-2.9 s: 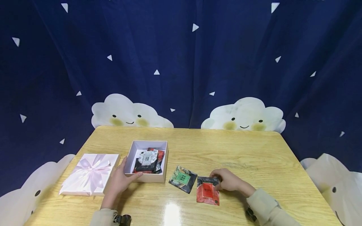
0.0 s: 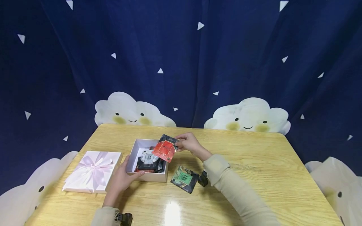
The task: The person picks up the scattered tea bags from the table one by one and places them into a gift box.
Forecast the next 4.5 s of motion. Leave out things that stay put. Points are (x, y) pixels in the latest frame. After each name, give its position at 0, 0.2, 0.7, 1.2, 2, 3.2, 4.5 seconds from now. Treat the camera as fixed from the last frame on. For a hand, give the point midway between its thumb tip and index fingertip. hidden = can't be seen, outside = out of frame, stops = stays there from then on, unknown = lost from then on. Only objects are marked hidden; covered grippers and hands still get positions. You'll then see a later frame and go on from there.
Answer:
red and black tea bag: (165, 148) (160, 152) (149, 161) stops
green and black tea bag: (185, 179) (185, 179) (185, 179) (185, 179) (185, 179) (187, 172) (185, 153)
right hand: (176, 142) (170, 145) (163, 150) (172, 152) (183, 170) (194, 167) (194, 148)

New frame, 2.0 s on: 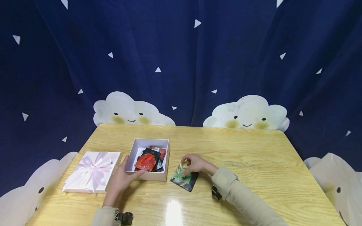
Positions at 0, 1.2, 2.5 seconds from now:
green and black tea bag: (184, 177) (187, 171) (184, 151)
right hand: (183, 169) (193, 165) (194, 146)

